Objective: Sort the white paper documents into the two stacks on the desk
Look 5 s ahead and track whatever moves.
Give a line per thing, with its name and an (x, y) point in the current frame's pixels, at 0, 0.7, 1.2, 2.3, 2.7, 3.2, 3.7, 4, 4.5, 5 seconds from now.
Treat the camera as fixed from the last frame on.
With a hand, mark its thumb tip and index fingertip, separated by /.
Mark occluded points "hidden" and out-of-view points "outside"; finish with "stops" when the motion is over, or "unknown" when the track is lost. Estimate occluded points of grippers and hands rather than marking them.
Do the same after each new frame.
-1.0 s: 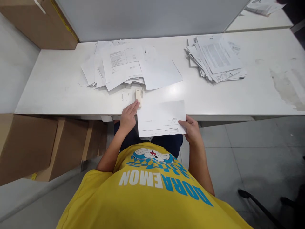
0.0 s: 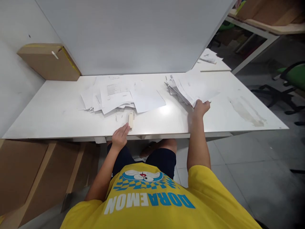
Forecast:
white document with table and signatures: (116, 95) (116, 95) (113, 98) (161, 131) (162, 119) (157, 134) (154, 133) (154, 136) (151, 135) (146, 129)
left hand: (125, 134)/(131, 126) (116, 111)/(114, 101) (111, 110)/(117, 106) (131, 123)/(131, 118) (154, 141)/(160, 136) (155, 156)/(161, 146) (138, 141)/(138, 136) (131, 141)/(132, 135) (132, 143)/(131, 137) (124, 137)/(125, 134)
right hand: (199, 100)/(200, 98) (162, 112)/(162, 103) (148, 116)/(151, 108) (168, 141)/(170, 133) (166, 139)/(166, 131) (166, 140)/(164, 132) (164, 140)/(163, 129) (169, 137)/(168, 132) (164, 130)/(164, 129) (159, 127)/(158, 124)

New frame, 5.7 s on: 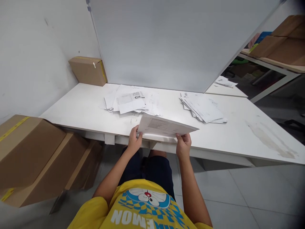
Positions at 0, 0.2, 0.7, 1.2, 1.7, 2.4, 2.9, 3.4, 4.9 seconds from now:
white document with table and signatures: (164, 127) (163, 133) (159, 151) (161, 142) (162, 143) (208, 106) stops
white document with ID photo: (131, 102) (131, 102) (131, 102) (131, 102) (131, 102) (131, 102) (131, 102) (136, 106) (180, 110)
left hand: (141, 132)/(141, 128) (141, 132)/(141, 129) (138, 152)/(133, 144) (140, 136)/(142, 129) (140, 134)/(149, 127) (140, 135)/(149, 126) (136, 115)/(134, 102) (131, 115)/(138, 110) (143, 116)/(144, 106)
right hand: (177, 134)/(178, 128) (176, 133)/(177, 131) (176, 156)/(173, 152) (175, 150)/(173, 147) (177, 148)/(174, 144) (211, 115)/(225, 115) (208, 119)/(214, 117) (209, 122)/(211, 118) (183, 118)/(184, 116)

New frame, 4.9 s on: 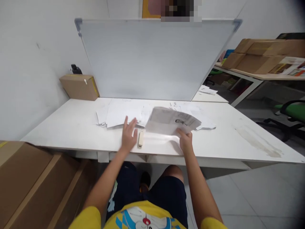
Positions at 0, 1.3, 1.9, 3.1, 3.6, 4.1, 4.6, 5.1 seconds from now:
white document with ID photo: (172, 121) (159, 166) (162, 157) (198, 116) (197, 116) stops
white form with bordered text: (123, 113) (123, 113) (123, 113) (123, 113) (123, 113) (123, 113) (128, 117) (117, 106)
left hand: (136, 129)/(137, 119) (146, 137)/(149, 132) (146, 138)/(149, 135) (145, 136)/(148, 134) (146, 136)/(148, 134) (133, 126)/(134, 119) (125, 132)/(129, 126) (108, 107)/(112, 108)
right hand: (176, 128)/(177, 126) (170, 173)/(170, 169) (173, 165)/(174, 160) (196, 121)/(204, 121) (195, 127)/(199, 126) (193, 126)/(198, 126) (195, 129)/(198, 128) (199, 130)/(200, 128)

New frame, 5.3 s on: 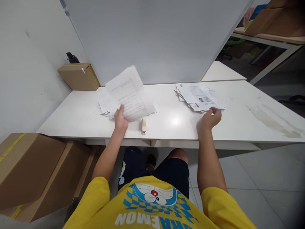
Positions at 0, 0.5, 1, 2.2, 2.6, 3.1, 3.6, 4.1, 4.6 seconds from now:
white form with bordered text: (126, 95) (181, 128) (190, 121) (183, 118) (165, 146) (165, 139) (176, 131) (201, 95) (204, 97)
left hand: (123, 102)/(125, 102) (170, 116)/(166, 123) (184, 113)/(175, 115) (167, 115)/(164, 110) (145, 122)/(145, 115) (148, 124)/(151, 120) (146, 124)/(148, 118) stops
right hand: (210, 112)/(209, 108) (189, 134)/(185, 126) (197, 124)/(199, 116) (198, 125)/(195, 121) (181, 146)/(178, 144) (179, 144)/(179, 141) (194, 131)/(192, 130) (205, 101)/(202, 101) (189, 134)/(191, 127)

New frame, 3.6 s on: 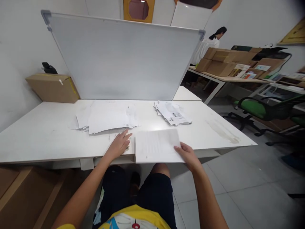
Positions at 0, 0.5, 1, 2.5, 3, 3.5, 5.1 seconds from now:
white form with bordered text: (158, 146) (175, 113) (178, 114) stops
left hand: (129, 140)/(132, 134) (131, 140)/(133, 135) (131, 139)/(133, 134) (108, 135)/(112, 128) (110, 131)/(112, 124) (110, 129)/(111, 122) (101, 137)/(105, 134)
right hand: (174, 145)/(172, 144) (178, 118)/(176, 118) (169, 148)/(170, 141) (169, 156)/(174, 147) (170, 156)/(174, 147) (170, 156)/(173, 147) (134, 158)/(131, 148)

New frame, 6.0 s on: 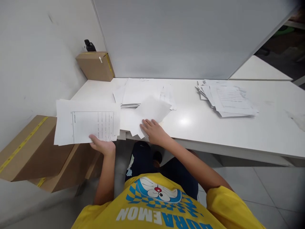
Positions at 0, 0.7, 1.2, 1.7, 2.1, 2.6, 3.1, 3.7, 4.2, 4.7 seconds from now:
white form with bordered text: (88, 122) (73, 135) (106, 130) (183, 122) (210, 121) (213, 119) (205, 119) (199, 126) (174, 144) (178, 143)
white sheet with shaded table: (148, 114) (133, 96) (144, 87) stops
left hand: (90, 134)/(85, 130) (79, 143)/(76, 140) (105, 136)/(103, 132) (166, 132)/(166, 129) (182, 115)/(176, 103) (176, 122)/(174, 110) (186, 117)/(177, 108) (179, 125)/(176, 118) (154, 119)/(154, 108) (165, 120)/(167, 116)
right hand: (147, 136)/(140, 126) (144, 95)/(141, 93) (157, 101)/(159, 99) (213, 125)/(213, 121) (233, 120)/(235, 115) (229, 123)/(229, 120) (231, 130)/(235, 131) (222, 135)/(217, 135) (193, 149)/(188, 145) (198, 148)/(194, 144)

